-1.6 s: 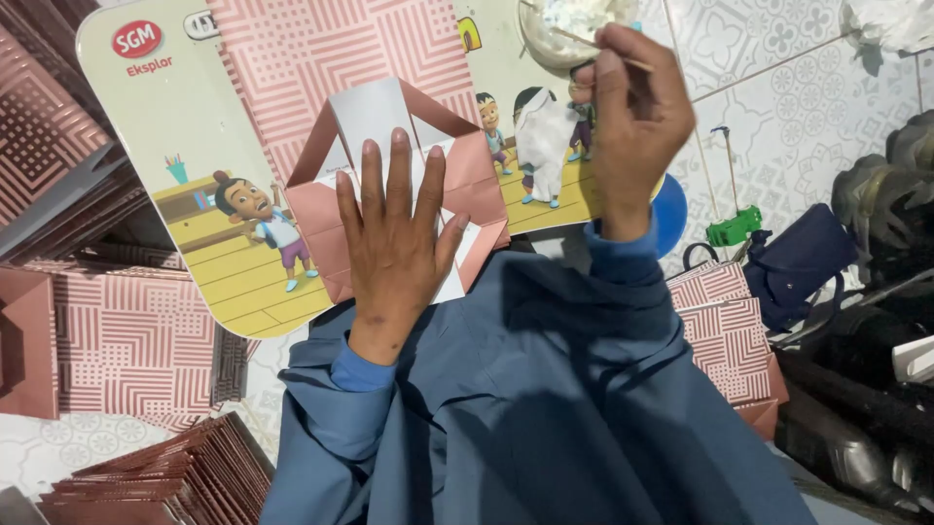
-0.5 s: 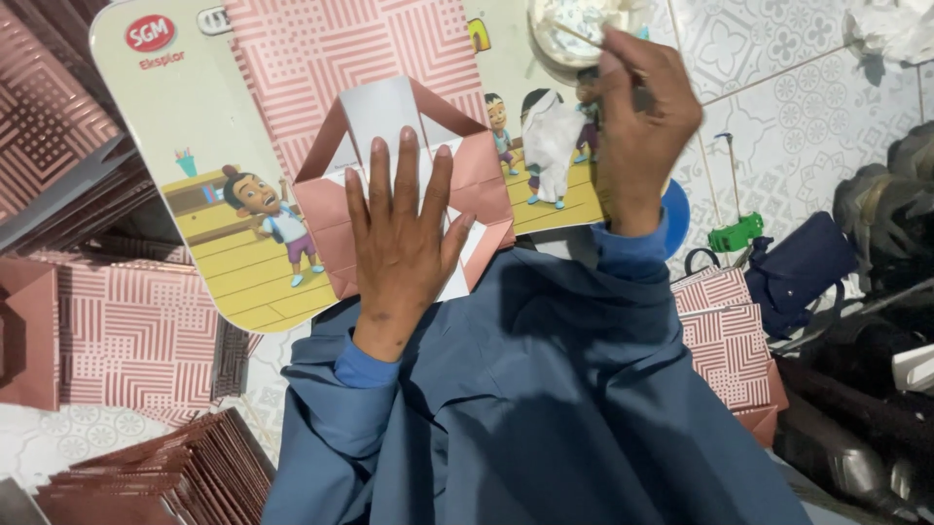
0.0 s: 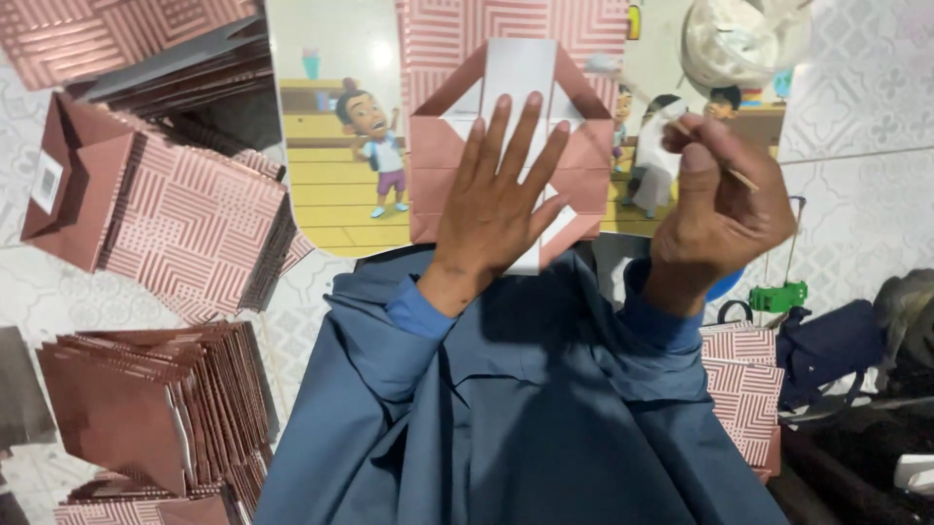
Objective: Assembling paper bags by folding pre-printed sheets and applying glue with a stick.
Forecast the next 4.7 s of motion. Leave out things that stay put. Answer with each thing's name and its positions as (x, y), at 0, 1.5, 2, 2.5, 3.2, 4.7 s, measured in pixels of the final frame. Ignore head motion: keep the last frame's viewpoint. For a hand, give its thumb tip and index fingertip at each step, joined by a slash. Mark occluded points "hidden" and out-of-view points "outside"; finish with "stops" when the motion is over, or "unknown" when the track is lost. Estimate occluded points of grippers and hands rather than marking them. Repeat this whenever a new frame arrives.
wooden glue applicator stick: (708, 150) (538, 95) (622, 99) (649, 144) (614, 109) (652, 151)
right hand: (698, 149)/(714, 131) (555, 129)/(555, 113) (648, 133)/(658, 111) (670, 163)/(668, 158) (636, 130)/(629, 121) (672, 174)/(654, 174)

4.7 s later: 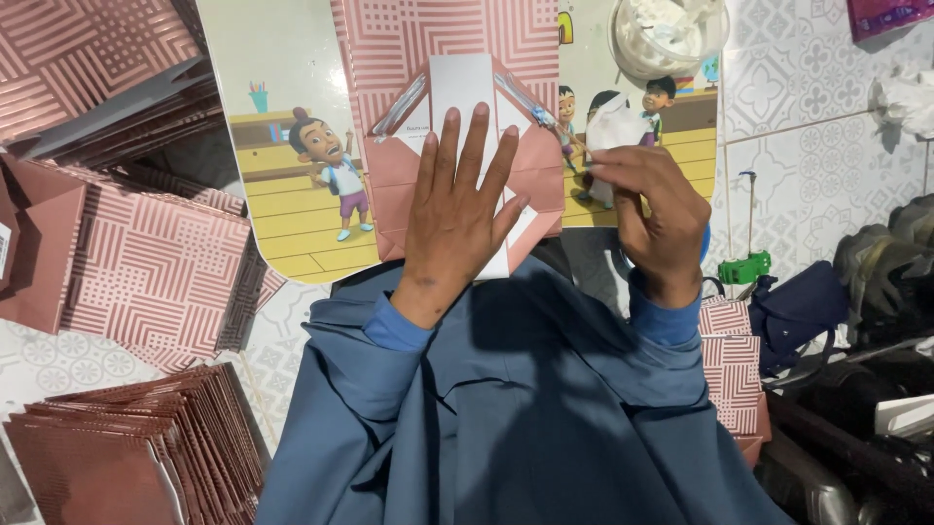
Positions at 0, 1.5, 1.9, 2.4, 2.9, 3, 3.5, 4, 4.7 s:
wooden glue applicator stick: (588, 150) (608, 222) (599, 234) (577, 272) (613, 224) (617, 219) (778, 89) (683, 58) (698, 30)
pink patterned paper bag: (457, 105) (458, 132) (456, 136) (454, 135) (454, 137) (454, 136) (459, 103) (458, 85) (459, 83)
left hand: (527, 193)/(514, 130) (509, 203)/(502, 128) (504, 204)/(499, 129) (503, 205)/(497, 129) (504, 203)/(496, 129) (503, 205)/(499, 128) (510, 198)/(502, 121) stops
right hand: (609, 169)/(593, 171) (638, 225)/(645, 216) (614, 242)/(625, 248) (590, 281)/(599, 279) (636, 226)/(646, 222) (638, 224)/(647, 222) (797, 111)/(819, 96) (674, 87)/(685, 67) (695, 56)/(702, 30)

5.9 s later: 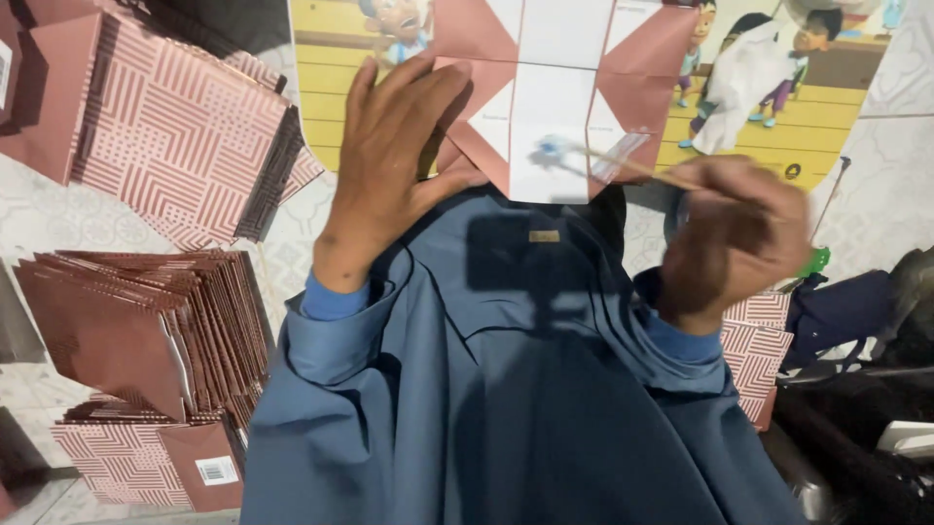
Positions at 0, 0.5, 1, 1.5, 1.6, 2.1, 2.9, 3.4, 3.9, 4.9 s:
wooden glue applicator stick: (639, 169) (527, 173) (529, 171) (534, 185) (532, 193) (553, 221) (582, 216) (615, 214) (615, 199) (623, 196)
left hand: (497, 182)/(462, 75) (493, 169)/(455, 61) (493, 172)/(454, 59) (494, 168)/(452, 58) (490, 178)/(453, 60) (496, 170)/(456, 64) (497, 168)/(471, 73) stops
right hand: (715, 189)/(733, 184) (546, 183)/(547, 185) (552, 200)/(556, 203) (571, 213)/(571, 216) (560, 228)/(554, 220) (572, 254)/(571, 240) (600, 245)/(603, 240) (650, 237)/(645, 225) (641, 208)/(652, 187) (651, 198)/(660, 190)

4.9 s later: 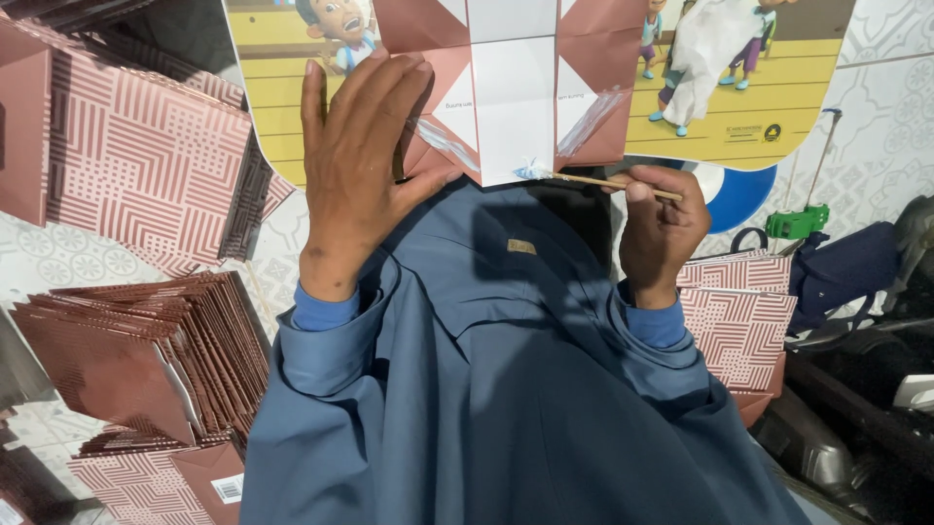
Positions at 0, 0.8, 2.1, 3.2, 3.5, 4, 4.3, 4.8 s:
wooden glue applicator stick: (604, 184) (633, 206) (611, 202) (633, 212) (629, 199) outside outside outside
pink patterned paper bag: (514, 41) (513, 39) (513, 39) (513, 37) (515, 35) (518, 10) (541, 1) outside
left hand: (477, 166)/(426, 68) (475, 163)/(426, 68) (475, 164)/(425, 67) (476, 165)/(425, 67) (475, 163)/(428, 65) (475, 174)/(424, 63) (446, 147)/(381, 44) (445, 62)/outside
right hand: (632, 184)/(641, 175) (672, 220)/(671, 213) (645, 210)/(654, 204) (668, 222)/(678, 216) (656, 215)/(669, 197) outside outside (658, 20)/outside

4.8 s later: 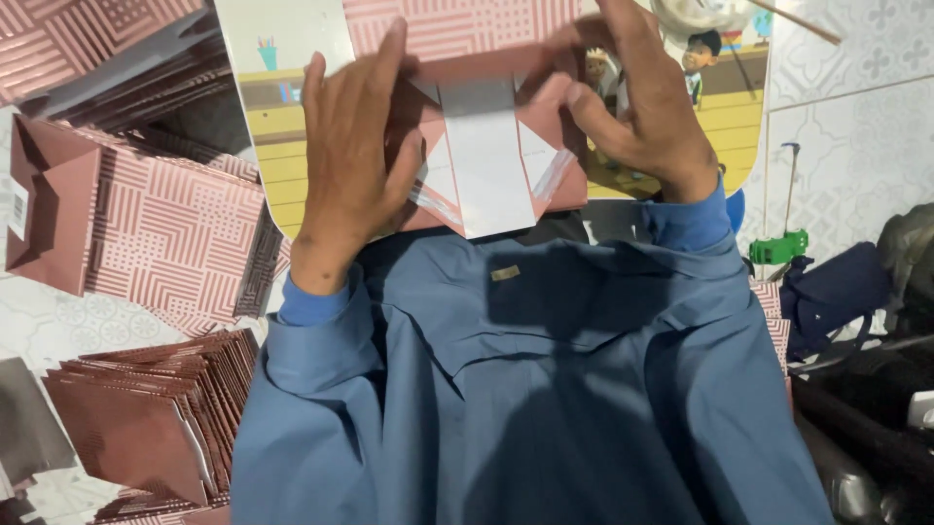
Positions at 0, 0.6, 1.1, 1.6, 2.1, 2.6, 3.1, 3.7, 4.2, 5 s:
left hand: (414, 136)/(397, 37) (469, 193)/(420, 74) (465, 161)/(412, 69) (487, 177)/(482, 123) (497, 172)/(478, 111) (443, 146)/(419, 85) (439, 140)/(422, 81) (449, 128)/(440, 65) stops
right hand: (575, 91)/outside (532, 198)/(552, 36) (510, 156)/(524, 38) (519, 177)/(518, 119) (507, 132)/(501, 70) (500, 113)/(497, 56) (501, 107)/(499, 49) (489, 108)/(499, 43) (487, 86)/(487, 32) (490, 75)/(496, 22)

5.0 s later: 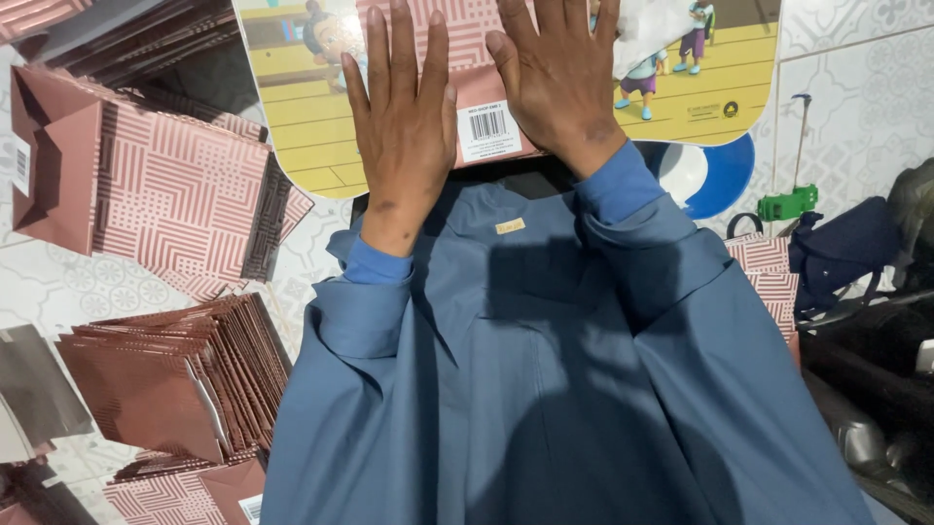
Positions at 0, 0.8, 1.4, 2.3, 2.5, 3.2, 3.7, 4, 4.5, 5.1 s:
pink patterned paper bag: (470, 41) (472, 14) (474, 23) (475, 28) (469, 22) (487, 17) (496, 3) (474, 3) stops
stack of pink patterned paper bags: (146, 182) (146, 182) (146, 182) (146, 182) (146, 182) (146, 182) (146, 182) (146, 182) (131, 227) (80, 244)
left hand: (448, 86)/(440, 18) (450, 75)/(430, 10) (484, 100)/(452, 37) (499, 116)/(478, 45) (466, 107)/(416, 44) (460, 108)/(437, 41) (445, 110)/(405, 47) (310, 183)/(238, 142) (143, 307)/(94, 322) (87, 350)/outside
right hand: (492, 29)/outside outside (446, 91)/outside (506, 43)/outside (513, 52)/outside (522, 52)/outside (527, 52)/outside (316, 197)/(281, 147) (184, 227)/(151, 171) (151, 266)/(99, 216)

